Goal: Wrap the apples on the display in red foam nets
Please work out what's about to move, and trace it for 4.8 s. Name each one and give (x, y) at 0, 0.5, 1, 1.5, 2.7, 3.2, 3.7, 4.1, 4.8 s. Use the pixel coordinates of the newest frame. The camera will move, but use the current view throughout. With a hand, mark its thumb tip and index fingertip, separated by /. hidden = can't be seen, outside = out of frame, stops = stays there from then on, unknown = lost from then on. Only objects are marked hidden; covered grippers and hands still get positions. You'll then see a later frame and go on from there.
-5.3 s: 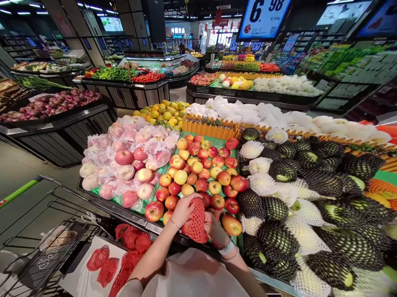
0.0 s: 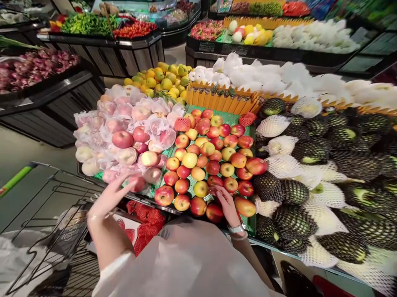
yellow apple: (189, 160) (189, 160) (189, 160) (189, 160) (189, 160) (189, 160) (191, 157) (194, 156) (203, 194)
red foam net: hidden hidden hidden (135, 211) (211, 213) (226, 200) (227, 193) (229, 193) (210, 194)
right hand: (217, 192)/(212, 187) (218, 192)/(213, 188) (222, 194)/(216, 190) (229, 191)/(223, 188) (209, 213)/(208, 210) (220, 206)/(226, 190) (224, 201)/(227, 187) (226, 199)/(228, 187) (210, 203)/(207, 185)

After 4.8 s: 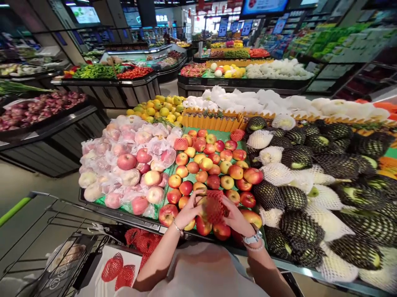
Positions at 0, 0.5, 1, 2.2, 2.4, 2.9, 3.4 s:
yellow apple: (208, 207) (210, 209) (211, 205) (215, 197) (213, 195) (217, 198) (201, 171)
red foam net: (214, 206) (210, 208) (204, 206) (217, 197) (214, 196) (217, 201) (202, 170)
left hand: (207, 204)/(206, 196) (216, 214)/(206, 202) (194, 198)/(202, 196) (211, 190)/(211, 190) (208, 190)/(209, 190) (227, 209)/(217, 189) (205, 179)/(200, 163)
right hand: (216, 216)/(210, 198) (217, 221)/(212, 202) (230, 203)/(230, 190) (218, 197)/(217, 187) (217, 200)/(217, 187) unknown

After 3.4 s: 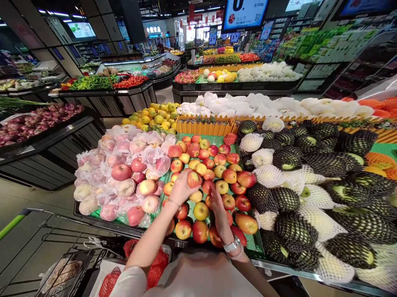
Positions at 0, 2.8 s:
yellow apple: (194, 179) (187, 161)
red foam net: (194, 179) (187, 161)
left hand: (199, 186)/(193, 171) (124, 236)/(127, 223)
right hand: (213, 205)/(212, 191) (205, 212)/(199, 209)

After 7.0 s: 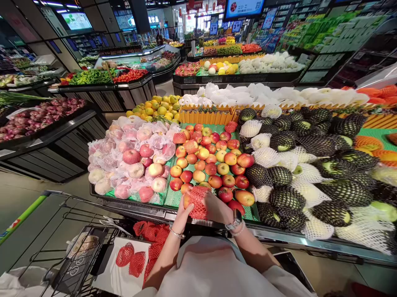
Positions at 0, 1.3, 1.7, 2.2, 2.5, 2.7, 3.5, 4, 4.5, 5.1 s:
large red-yellow apple: (194, 200) (190, 188) (195, 196) (197, 196) (192, 189) (194, 189) (191, 195) (193, 194) (192, 196) (180, 194)
red foam net: (199, 202) (188, 193) (194, 196) (197, 196) (191, 192) (194, 189) (192, 191) (193, 192) (192, 195) (180, 192)
left hand: (192, 203)/(189, 194) (177, 190)/(189, 186) (182, 190)/(192, 188) (185, 190)/(194, 189) (180, 191)/(192, 186) (181, 193)/(198, 202) (189, 203)/(187, 188) (181, 203)/(183, 200) (194, 209)/(185, 190) (182, 204)/(166, 193)
right hand: (197, 205)/(202, 206) (201, 194)/(202, 178) (202, 185)/(192, 179) (207, 186)/(198, 175) (203, 197)/(201, 177) (194, 195)/(198, 177) (202, 187)/(188, 187) (202, 191)/(193, 185) (200, 191)/(193, 181) (193, 197)/(187, 185)

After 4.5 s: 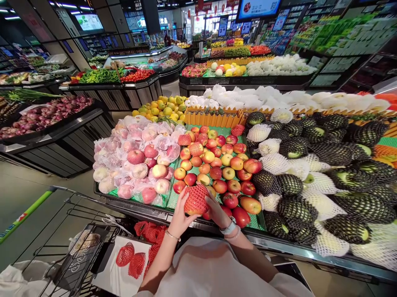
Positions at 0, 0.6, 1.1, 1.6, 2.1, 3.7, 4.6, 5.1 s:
large red-yellow apple: (196, 200) (185, 198) (188, 201) (191, 201) (181, 197) (174, 203) stops
red foam net: (196, 200) (185, 196) (188, 201) (191, 201) (181, 201) (174, 203) stops
left hand: (197, 214)/(189, 194) (185, 209)/(170, 195) (187, 211)/(174, 205) (174, 202)/(166, 190) (187, 210)/(172, 188) unknown
right hand: (205, 196)/(198, 185) (198, 203)/(192, 190) (199, 203)/(193, 200) (196, 203)/(194, 190) (197, 206)/(195, 188) (217, 199)/(214, 196) (213, 199)/(209, 199) (211, 201)/(206, 199)

